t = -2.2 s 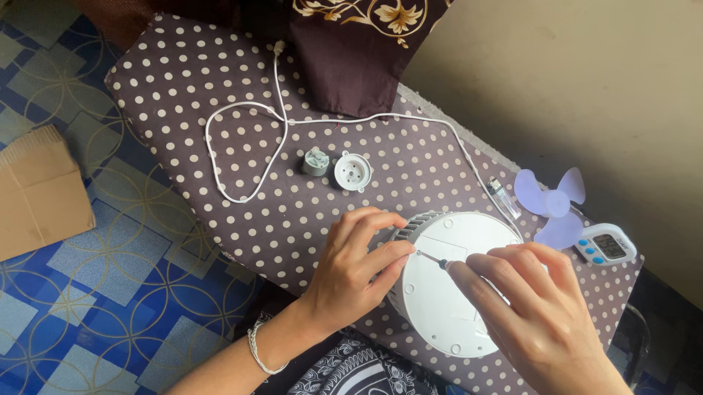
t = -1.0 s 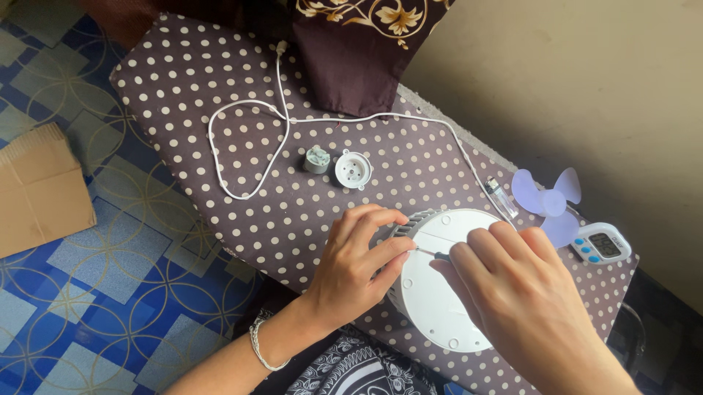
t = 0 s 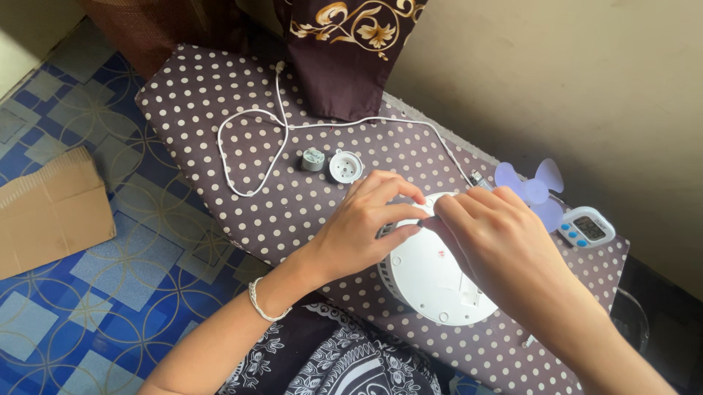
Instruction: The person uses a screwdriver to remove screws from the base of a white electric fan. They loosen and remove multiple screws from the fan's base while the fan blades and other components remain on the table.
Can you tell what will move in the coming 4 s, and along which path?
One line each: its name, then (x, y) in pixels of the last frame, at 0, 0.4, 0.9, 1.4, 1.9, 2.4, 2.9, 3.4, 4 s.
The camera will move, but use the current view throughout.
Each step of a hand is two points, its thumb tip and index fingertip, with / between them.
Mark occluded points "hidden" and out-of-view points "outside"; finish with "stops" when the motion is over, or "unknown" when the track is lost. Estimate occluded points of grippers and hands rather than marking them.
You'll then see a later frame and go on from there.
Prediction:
left hand: (417, 232)/(423, 218) (422, 235)/(425, 216) (423, 236)/(426, 212) (420, 230)/(426, 211) (423, 230)/(416, 214) (416, 238)/(413, 219) (424, 235)/(419, 211) (418, 233)/(406, 218) (423, 233)/(416, 213)
right hand: (437, 236)/(452, 227) (419, 228)/(451, 231) (422, 235)/(442, 226) (447, 251)/(426, 216) (429, 237)/(441, 223) (445, 256)/(418, 219) (438, 224)/(446, 215) (438, 252)/(416, 218) (420, 229)/(436, 221)

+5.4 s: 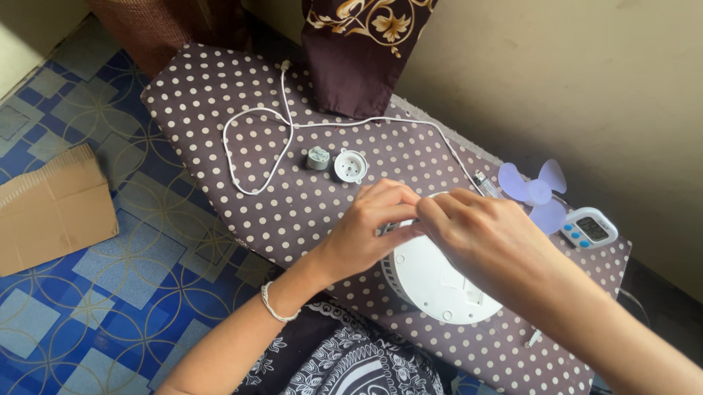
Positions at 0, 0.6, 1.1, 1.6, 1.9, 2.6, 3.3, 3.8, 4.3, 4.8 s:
left hand: (425, 235)/(428, 214) (424, 230)/(419, 216) (421, 238)/(419, 221) (426, 234)/(420, 212) (412, 238)/(410, 198) (410, 254)/(407, 211) stops
right hand: (441, 241)/(442, 228) (416, 232)/(434, 223) (451, 250)/(432, 229) (438, 236)/(443, 223) (431, 225)/(443, 217) (481, 270)/(437, 225) (452, 266)/(420, 233) (453, 255)/(421, 228) (427, 243)/(430, 226) (453, 249)/(432, 229)

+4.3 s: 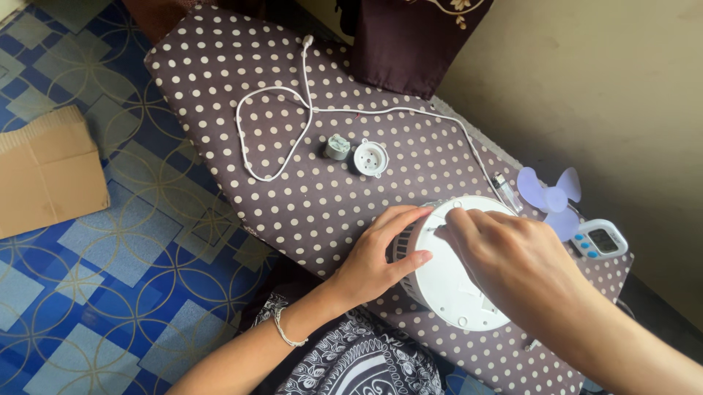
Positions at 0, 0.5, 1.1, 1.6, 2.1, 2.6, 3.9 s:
right hand: (457, 252)/(463, 235) (480, 258)/(460, 236) (469, 243)/(477, 237) (463, 254)/(447, 237) (458, 236)/(465, 212) (474, 257)/(453, 237) (463, 246)/(468, 232)

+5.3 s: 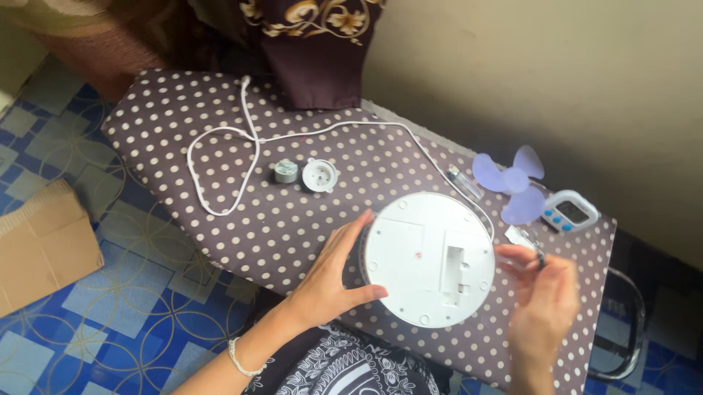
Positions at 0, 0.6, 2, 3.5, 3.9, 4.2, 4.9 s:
round white fan base: (428, 259) (400, 254) (418, 254) stops
small black-handled screwdriver: (539, 258) (483, 315) (593, 330) (547, 329) (545, 328) (532, 324) (501, 304)
left hand: (384, 292)/(364, 213) (371, 205)/(390, 190) (513, 292)/(517, 283) (454, 294)/(473, 293) (454, 293)/(473, 292) (446, 292)/(458, 289) (435, 284)/(450, 280)
right hand: (557, 261)/(532, 262) (504, 325)/(482, 315) (594, 341)/(587, 333) (549, 340)/(548, 332) (547, 340)/(547, 331) (533, 327)/(549, 326) (527, 327)/(515, 302)

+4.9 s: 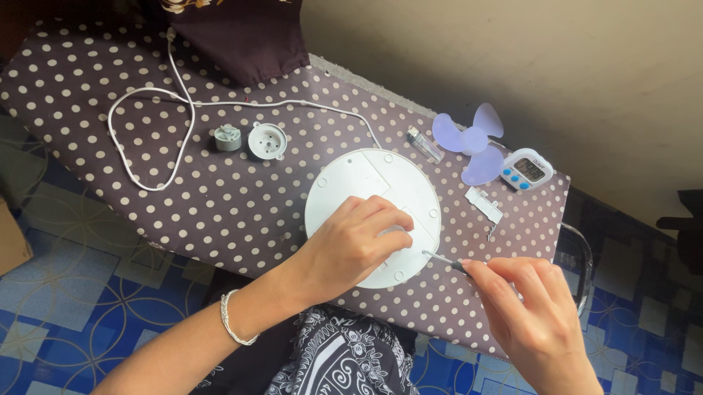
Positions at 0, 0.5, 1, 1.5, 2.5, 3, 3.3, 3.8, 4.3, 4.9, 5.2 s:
small black-handled screwdriver: (458, 266) (450, 263) (438, 249) (452, 255) (439, 252) (453, 258) (444, 249) (450, 255) (451, 255) (452, 254) (443, 259)
left hand: (391, 249)/(405, 244) (385, 250)/(397, 245) (427, 261)/(432, 241) (445, 262)/(446, 251) (451, 271)/(453, 249) (447, 270)/(452, 257) (453, 265)/(451, 250) (443, 268)/(454, 251) (449, 275)/(448, 261) (449, 267)/(444, 251) (441, 273)/(445, 262)
right hand: (484, 287)/(472, 263) (488, 297)/(463, 261) (439, 246)/(479, 262) (470, 276)/(474, 261) (454, 260)/(482, 265) (475, 285)/(476, 268) (449, 259)/(481, 266) (465, 272)/(473, 263) (476, 290)/(464, 253) (444, 262)/(474, 261) (462, 286)/(461, 266)

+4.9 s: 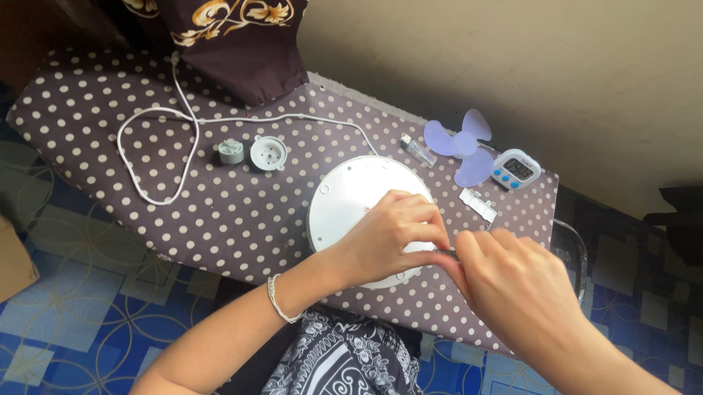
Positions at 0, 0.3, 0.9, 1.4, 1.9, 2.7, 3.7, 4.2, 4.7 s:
left hand: (446, 267)/(440, 251) (439, 273)/(442, 262) (445, 276)/(444, 261) (447, 271)/(446, 251) (444, 270)/(444, 256) (438, 262)/(442, 249) (416, 273)/(429, 223) stops
right hand: (441, 262)/(469, 259) (459, 284)/(457, 264) (474, 292)/(454, 254) (447, 268)/(464, 268) (481, 287)/(471, 269) (487, 280)/(463, 252) (454, 263)/(485, 274) (493, 287)/(476, 262) (476, 278)/(469, 265)

